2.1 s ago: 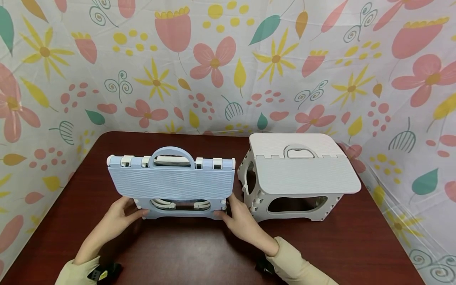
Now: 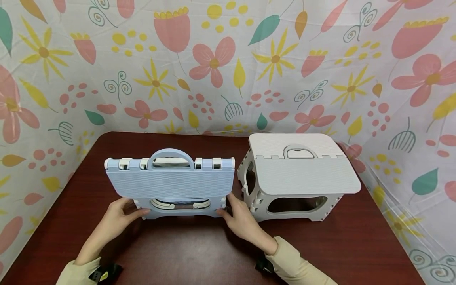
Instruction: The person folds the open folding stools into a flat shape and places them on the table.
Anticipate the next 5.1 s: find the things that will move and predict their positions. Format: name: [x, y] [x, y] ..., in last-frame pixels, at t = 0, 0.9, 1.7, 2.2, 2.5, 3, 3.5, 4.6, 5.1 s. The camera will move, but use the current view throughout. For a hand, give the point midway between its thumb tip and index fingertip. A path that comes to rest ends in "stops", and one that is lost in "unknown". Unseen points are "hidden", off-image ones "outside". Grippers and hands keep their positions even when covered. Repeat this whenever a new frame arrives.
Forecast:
light blue folding stool: [172, 188] [173, 188] [173, 187] [173, 187] [174, 186] [177, 183] stops
left hand: [156, 205] [155, 205] [154, 205] [153, 205] [153, 203] [151, 202] [150, 202] [147, 202] [146, 203]
right hand: [224, 199] [224, 201] [225, 204] [224, 206] [224, 206] [225, 206] [225, 208] [225, 210] [224, 211]

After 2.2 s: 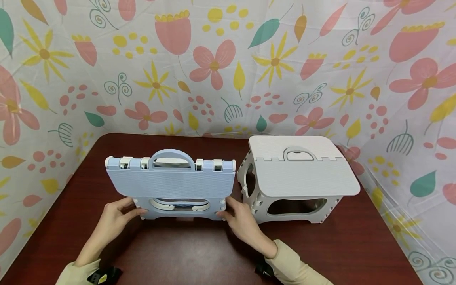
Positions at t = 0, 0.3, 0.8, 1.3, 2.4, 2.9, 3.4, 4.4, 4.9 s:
light blue folding stool: [173, 188] [174, 188] [177, 184] [179, 182] [177, 182] [177, 182] [179, 181] stops
right hand: [224, 207] [224, 207] [225, 207] [225, 209] [225, 212] [223, 213] [224, 215] stops

